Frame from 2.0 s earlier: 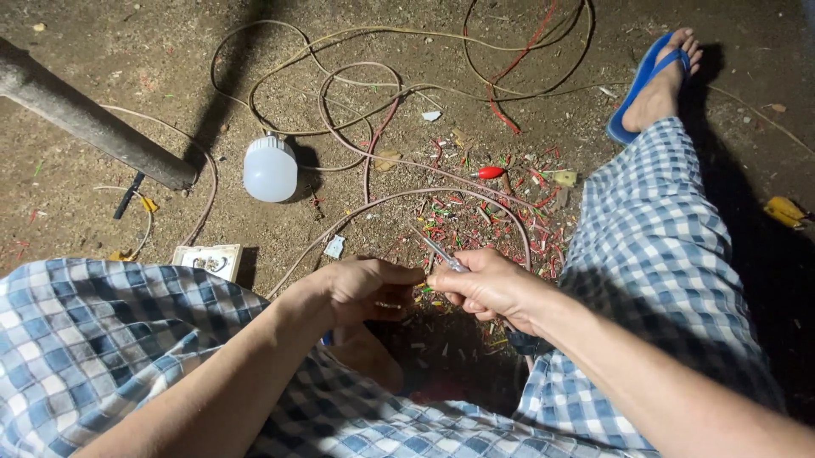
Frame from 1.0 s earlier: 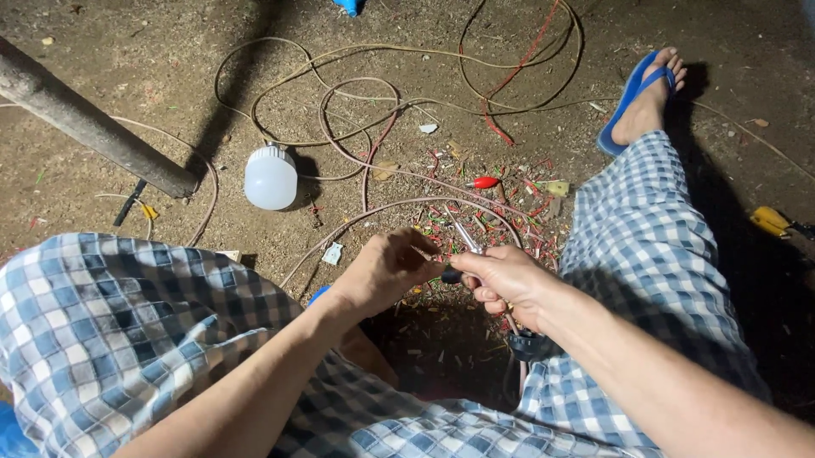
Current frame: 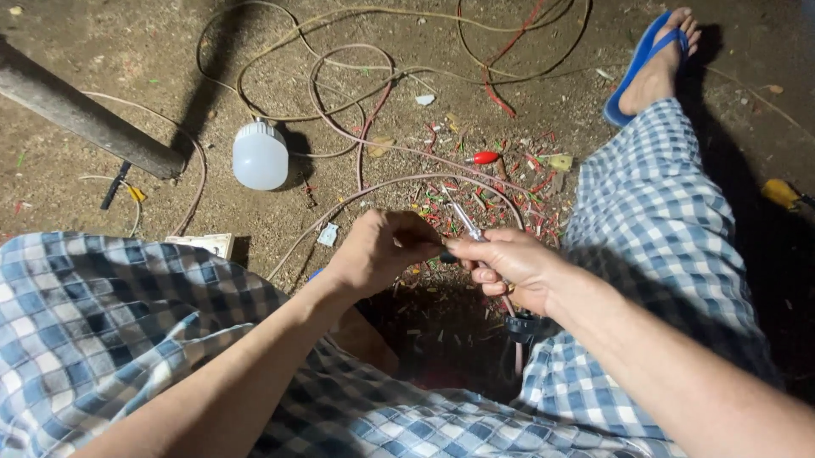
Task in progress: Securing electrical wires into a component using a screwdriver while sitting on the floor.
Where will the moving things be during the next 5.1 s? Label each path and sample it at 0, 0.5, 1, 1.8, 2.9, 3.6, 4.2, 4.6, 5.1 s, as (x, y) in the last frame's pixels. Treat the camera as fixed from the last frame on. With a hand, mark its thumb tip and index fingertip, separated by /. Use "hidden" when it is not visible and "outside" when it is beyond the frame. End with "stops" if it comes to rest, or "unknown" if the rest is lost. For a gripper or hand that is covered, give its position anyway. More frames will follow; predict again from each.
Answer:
black round bulb socket: (448, 256) (448, 256) (448, 256) (423, 191) (399, 221) (409, 220) stops
clear-handled tester screwdriver: (465, 219) (471, 223) (535, 215) (482, 195) (433, 186) (432, 189) (440, 183) stops
pink cable with red and green wire ends: (508, 303) (509, 302) (534, 286) (492, 281) (469, 288) (482, 337) (471, 287) stops
black socket cap ring: (525, 327) (517, 324) (534, 317) (494, 303) (472, 308) (474, 310) (477, 318) stops
left hand: (440, 256)/(437, 247) (413, 239)/(404, 239) (428, 266)/(418, 248) (418, 195)/(429, 208) (383, 204)/(388, 241) (390, 202)/(396, 244) (391, 198)/(405, 233) (396, 199)/(410, 233) (393, 194)/(404, 229)
right hand: (454, 243)/(459, 252) (461, 246)/(465, 251) (509, 229)/(520, 241) (457, 215)/(467, 225) (419, 215)/(425, 221) (424, 221)/(428, 225) (424, 213)/(430, 227) stops

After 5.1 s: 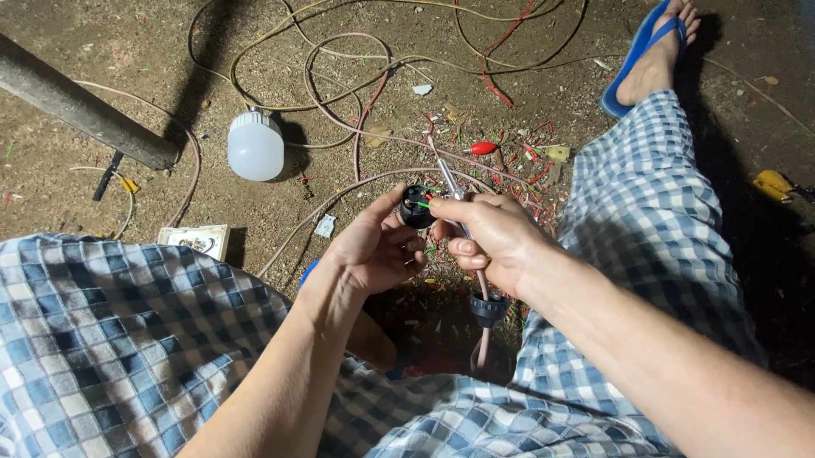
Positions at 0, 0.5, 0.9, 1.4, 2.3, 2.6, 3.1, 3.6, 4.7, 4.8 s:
clear-handled tester screwdriver: (447, 174) (444, 182) (445, 185) (447, 185) (449, 192) (452, 196) (450, 200) stops
pink cable with red and green wire ends: (483, 282) (482, 285) (483, 289) (490, 287) (509, 282) (501, 291) (510, 288) (499, 294) stops
black socket cap ring: (489, 309) (492, 312) (494, 316) (500, 315) (523, 306) (514, 315) (524, 309) (512, 316) (515, 318) (512, 323)
left hand: (396, 183)/(407, 219) (396, 188)/(411, 206) (393, 191)/(406, 198) (388, 189)/(401, 186) (391, 193)/(401, 202) (392, 194)/(397, 198) (399, 192)/(402, 202) (399, 193)/(404, 200) (395, 193)/(413, 205) (395, 195)/(411, 207)
right hand: (432, 202)/(437, 221) (430, 207)/(431, 227) (434, 211)/(431, 226) (440, 205)/(441, 224) (442, 219)/(441, 227) (445, 219)/(441, 228) (444, 226)/(442, 235) (442, 224)/(443, 232) (434, 226)/(431, 240) (434, 225)/(433, 240)

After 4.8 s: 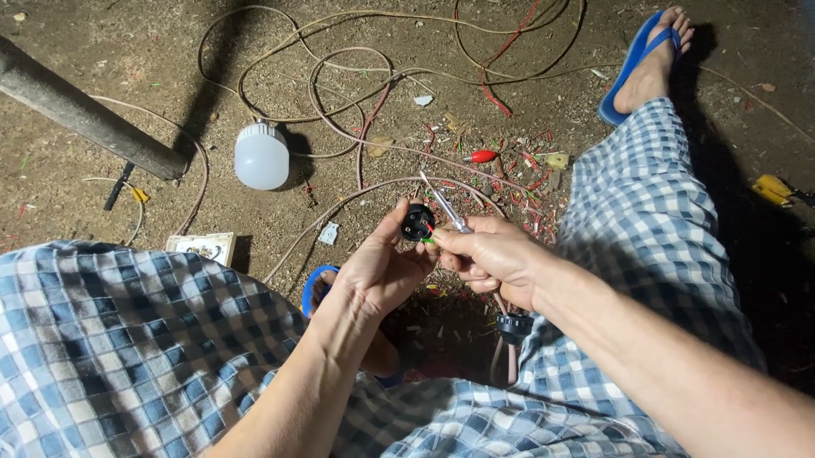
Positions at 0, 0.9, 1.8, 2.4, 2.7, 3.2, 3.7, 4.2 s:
black round bulb socket: (418, 223) (415, 231) (422, 242) (424, 243) (425, 243) (429, 241) (436, 239) (449, 241)
clear-handled tester screwdriver: (447, 206) (449, 207) (450, 215) (449, 216) (452, 216) (457, 214) (474, 222) (479, 222)
pink cable with red and green wire ends: (499, 303) (512, 331) (500, 310) (493, 312) (493, 314) (495, 310) (502, 309) (508, 311)
black socket cap ring: (514, 327) (525, 312) (515, 335) (507, 340) (506, 342) (507, 340) (514, 343) (522, 347)
left hand: (399, 201)/(414, 214) (402, 199)/(421, 213) (406, 213)/(420, 235) (408, 218)/(415, 238) (408, 220)/(415, 242) (412, 217)/(415, 239) (425, 215)/(426, 234) (439, 219)/(438, 237)
right hand: (437, 230)/(435, 245) (446, 238)/(439, 236) (441, 238)/(443, 253) (435, 240)/(446, 251) (437, 238)/(447, 255) (437, 234)/(448, 252) (443, 235)/(465, 251) (465, 240)/(465, 251)

